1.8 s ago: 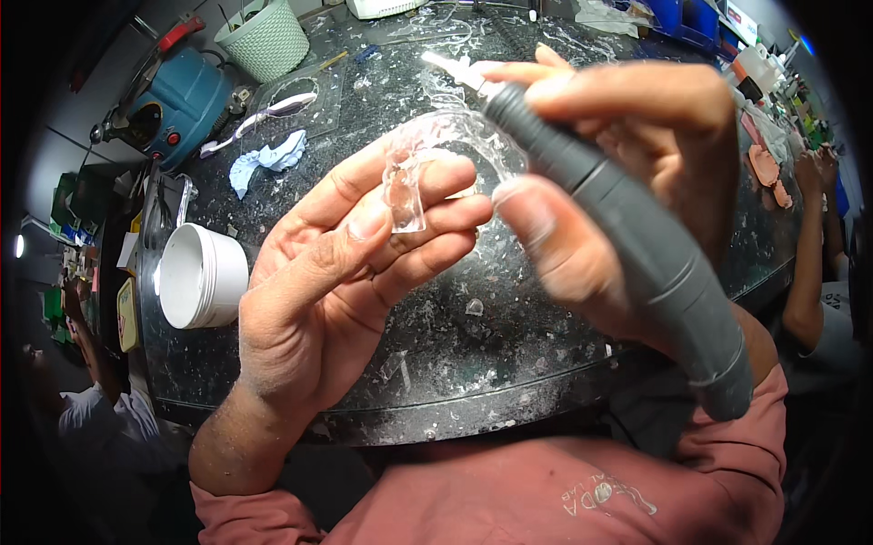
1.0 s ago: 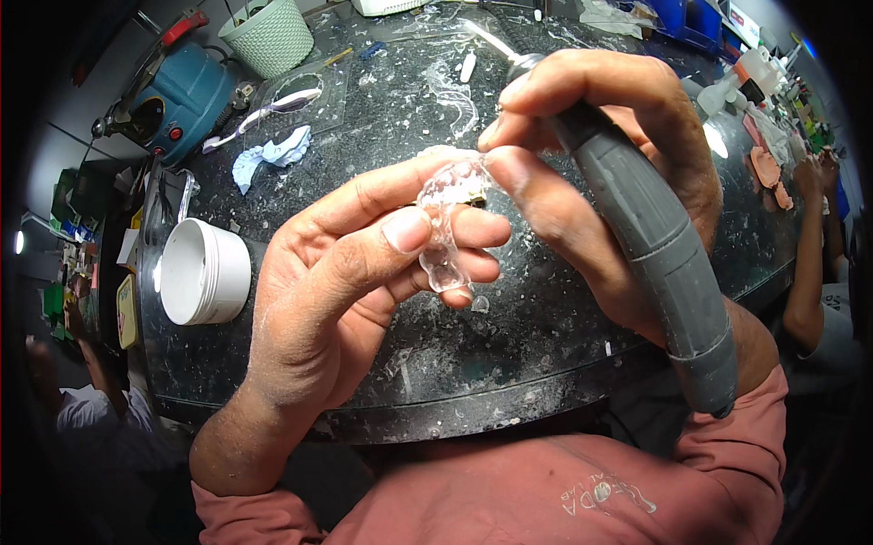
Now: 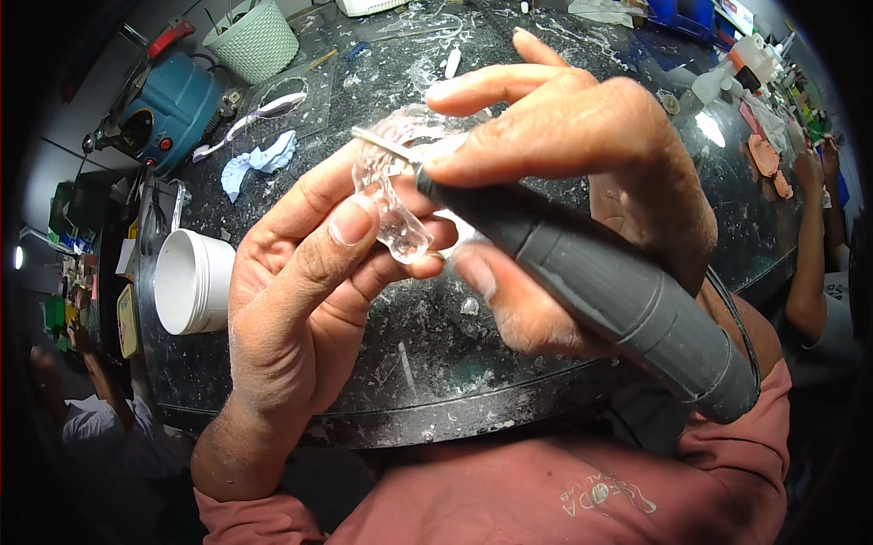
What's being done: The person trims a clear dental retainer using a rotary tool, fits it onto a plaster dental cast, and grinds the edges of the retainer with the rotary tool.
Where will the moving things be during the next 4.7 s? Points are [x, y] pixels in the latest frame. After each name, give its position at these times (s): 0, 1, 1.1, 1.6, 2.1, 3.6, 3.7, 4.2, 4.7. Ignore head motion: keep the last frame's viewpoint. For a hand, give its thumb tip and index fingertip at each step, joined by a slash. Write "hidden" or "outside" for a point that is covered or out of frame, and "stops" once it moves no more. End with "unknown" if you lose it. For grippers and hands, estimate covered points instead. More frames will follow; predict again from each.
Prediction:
clear dental retainer: [386, 170] [389, 164] [387, 165] [391, 159] [401, 258] [395, 179] [396, 186] [393, 189] [404, 195]
dark gray rotary tool: [593, 279] [600, 280] [599, 290] [612, 277] [627, 242] [594, 286] [599, 272] [599, 276] [609, 270]
left hand: [343, 216]/[386, 149] [369, 238]/[376, 130] [369, 238]/[372, 129] [367, 239]/[358, 120] [351, 204]/[415, 189] [349, 213]/[394, 140] [354, 214]/[393, 143] [357, 221]/[394, 140] [356, 221]/[392, 140]
right hand: [457, 240]/[474, 206] [470, 214]/[517, 202] [489, 218]/[544, 170] [499, 277]/[525, 109] [477, 206]/[468, 103] [482, 255]/[467, 161] [479, 262]/[462, 178] [489, 249]/[485, 156] [483, 259]/[478, 190]

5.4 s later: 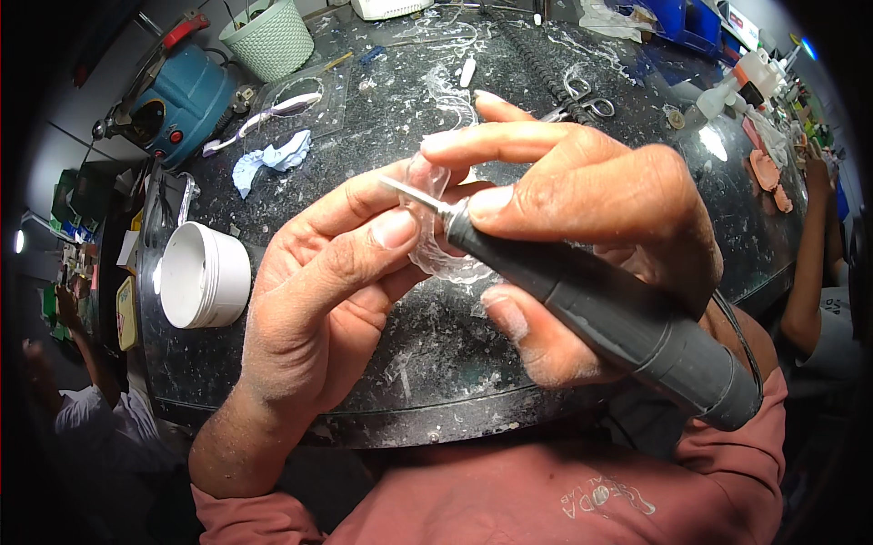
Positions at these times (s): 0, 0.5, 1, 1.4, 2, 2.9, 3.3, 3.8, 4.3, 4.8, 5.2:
clear dental retainer: [428, 225] [409, 196] [405, 200] [400, 203] [399, 198] [396, 156] [478, 151] [453, 125] [466, 141] [449, 149] [405, 172]
dark gray rotary tool: [607, 311] [597, 312] [583, 348] [573, 351] [577, 368] [654, 227] [646, 123] [613, 193] [642, 215] [635, 225] [609, 248]
yellow plaster dental cast: [438, 170] [438, 170] [438, 170] [438, 170] [438, 170] [438, 170] [438, 170] [426, 181] [400, 183] [382, 166] [395, 182]
left hand: [391, 232]/[428, 164] [393, 236]/[419, 153] [413, 240]/[421, 148] [398, 248]/[416, 165] [392, 249]/[414, 157] [338, 202]/[348, 134] [411, 232]/[420, 212] [400, 196]/[387, 148] [369, 165]/[419, 158] [322, 155]/[417, 138] [305, 191]/[419, 123]
right hand: [483, 255]/[510, 211] [485, 280]/[502, 224] [461, 306]/[496, 229] [458, 302]/[476, 249] [468, 315]/[462, 261] [535, 277]/[547, 66] [570, 91]/[493, 85] [496, 140]/[496, 73] [518, 140]/[554, 55] [504, 157]/[531, 68] [477, 183]/[477, 107]

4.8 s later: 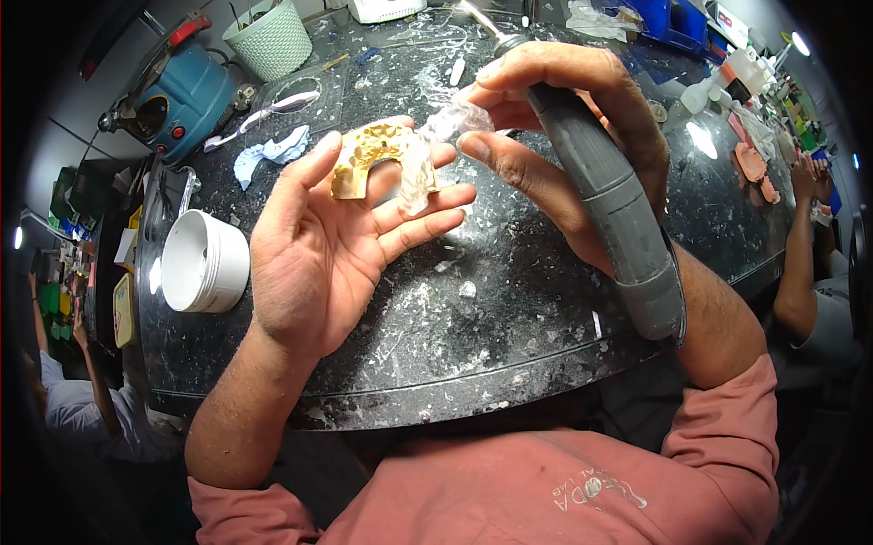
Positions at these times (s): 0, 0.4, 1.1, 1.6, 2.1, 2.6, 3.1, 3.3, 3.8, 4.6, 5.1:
clear dental retainer: [439, 134] [400, 156] [444, 219] [421, 209] [421, 132] [430, 139] [416, 138] [430, 155] [441, 152] [456, 165] [432, 150]
dark gray rotary tool: [610, 198] [588, 221] [576, 226] [600, 206] [594, 147] [598, 150] [612, 146] [623, 144] [619, 142] [613, 145] [615, 171]
yellow plaster dental cast: [379, 153] [391, 164] [423, 203] [414, 203] [421, 155] [434, 160] [417, 147] [420, 147] [426, 151] [451, 169] [419, 152]
left hand: [324, 141]/[411, 129] [309, 172]/[413, 114] [428, 242]/[419, 121] [436, 238]/[387, 107] [362, 146]/[445, 147] [374, 150]/[443, 151] [390, 178]/[408, 123] [409, 203]/[405, 114] [423, 221]/[406, 125] [431, 218]/[393, 138] [434, 222]/[385, 109]
right hand: [489, 142]/[510, 61] [465, 166]/[464, 96] [473, 206]/[496, 114] [469, 220]/[479, 125] [470, 148]/[462, 104] [471, 141]/[459, 118] [491, 141]/[481, 79] [511, 139]/[502, 45] [502, 141]/[487, 51] [498, 141]/[477, 57] [490, 166]/[483, 62]

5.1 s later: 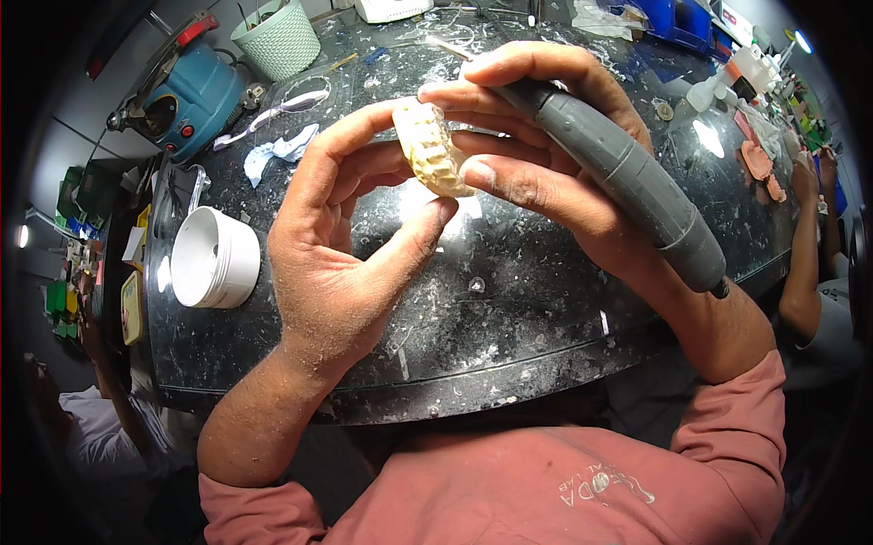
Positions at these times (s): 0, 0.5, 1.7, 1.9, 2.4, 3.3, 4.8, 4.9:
clear dental retainer: [442, 147] [455, 165] [459, 174] [457, 175] [422, 166] [363, 195] [423, 254] [451, 159]
dark gray rotary tool: [621, 166] [621, 157] [633, 165] [633, 173] [619, 136] [605, 204] [456, 126] [456, 126]
yellow plaster dental cast: [430, 147] [442, 164] [448, 171] [445, 172] [419, 157] [362, 209] [423, 261] [449, 165]
left hand: [444, 217]/[396, 107] [454, 231]/[426, 122] [458, 236]/[428, 131] [453, 234]/[421, 125] [351, 150]/[382, 118] [278, 134]/[415, 169] [381, 131]/[502, 194] [377, 132]/[484, 161]
right hand: [498, 162]/[491, 61] [498, 159]/[490, 62] [509, 163]/[502, 66] [499, 164]/[496, 69] [508, 116]/[485, 82] [481, 196]/[475, 125] [440, 247]/[433, 206] [463, 165]/[465, 164]

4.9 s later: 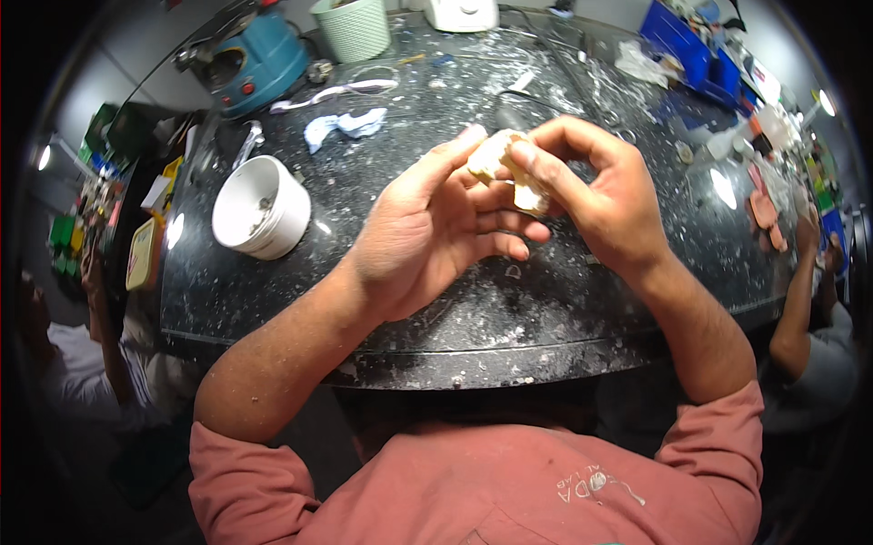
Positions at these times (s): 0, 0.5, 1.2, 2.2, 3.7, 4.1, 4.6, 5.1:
clear dental retainer: [511, 163] [521, 168] [139, 153] [211, 234] stops
dark gray rotary tool: [524, 137] [524, 137] [524, 137] [749, 33] [440, 70] [357, 78] [362, 58] [456, 50]
yellow plaster dental cast: [509, 168] [511, 167] [136, 157] [211, 235] stops
left hand: [462, 126]/[538, 170] [464, 133]/[539, 177] [114, 176]/[146, 134] [377, 402]/[373, 384] [469, 101]/[451, 114] [341, 43]/[379, 74] [360, 32]/[401, 71] [460, 54]/[462, 102]
right hand: [524, 169]/[523, 169] [532, 182]/[524, 142] [551, 132]/[548, 107] [755, 50]/outside [618, 52]/[613, 57] [623, 61]/[614, 70] [730, 90]/[726, 92] [651, 160]/[667, 162]

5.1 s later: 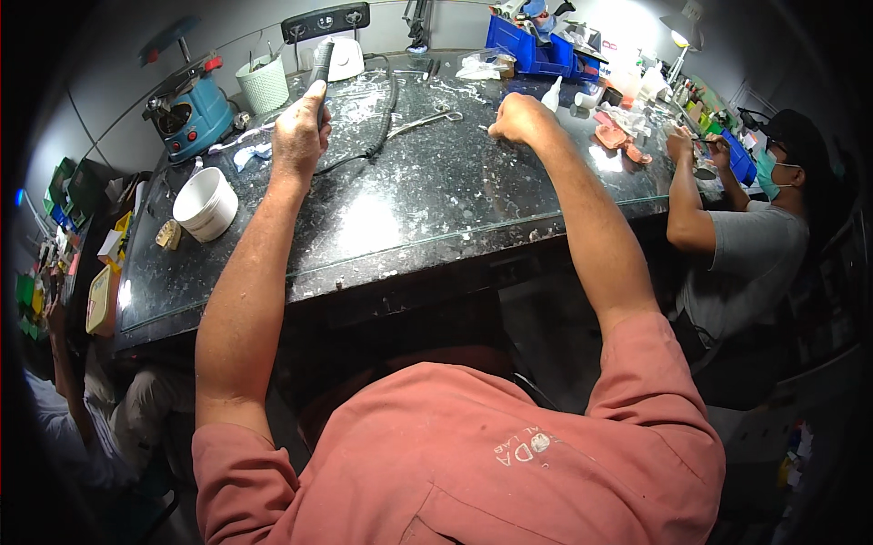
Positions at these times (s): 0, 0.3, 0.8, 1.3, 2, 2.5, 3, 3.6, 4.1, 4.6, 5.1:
dark gray rotary tool: [319, 79] [303, 71] [286, 77] [326, 83] [353, 97] [353, 98] [355, 101] [364, 104] [345, 113] [393, 113] [428, 81]
white-tipped polishing bit: hidden hidden hidden [412, 35] [384, 64] [386, 61] [392, 64] [404, 52] [402, 91] [323, 97] [348, 98]
left hand: [323, 82]/[330, 114] [297, 74]/[318, 101] [282, 76]/[307, 102] [324, 87]/[327, 119] [353, 107]/[341, 137] [354, 107]/[340, 135] [355, 113]/[340, 139] [370, 141]/[360, 143] [357, 136]/[352, 123] [355, 117]/[342, 47] outside/[513, 543]
right hand: [493, 132]/[509, 130] [437, 83]/[435, 86] [457, 99]/[467, 95] [434, 33]/[421, 33] [397, 60]/[405, 52] [403, 54]/[396, 47] [398, 58]/[394, 49] [346, 101]/[344, 105] [389, 69]/[373, 133] [382, 95]/[375, 114] [370, 91]/[366, 88]

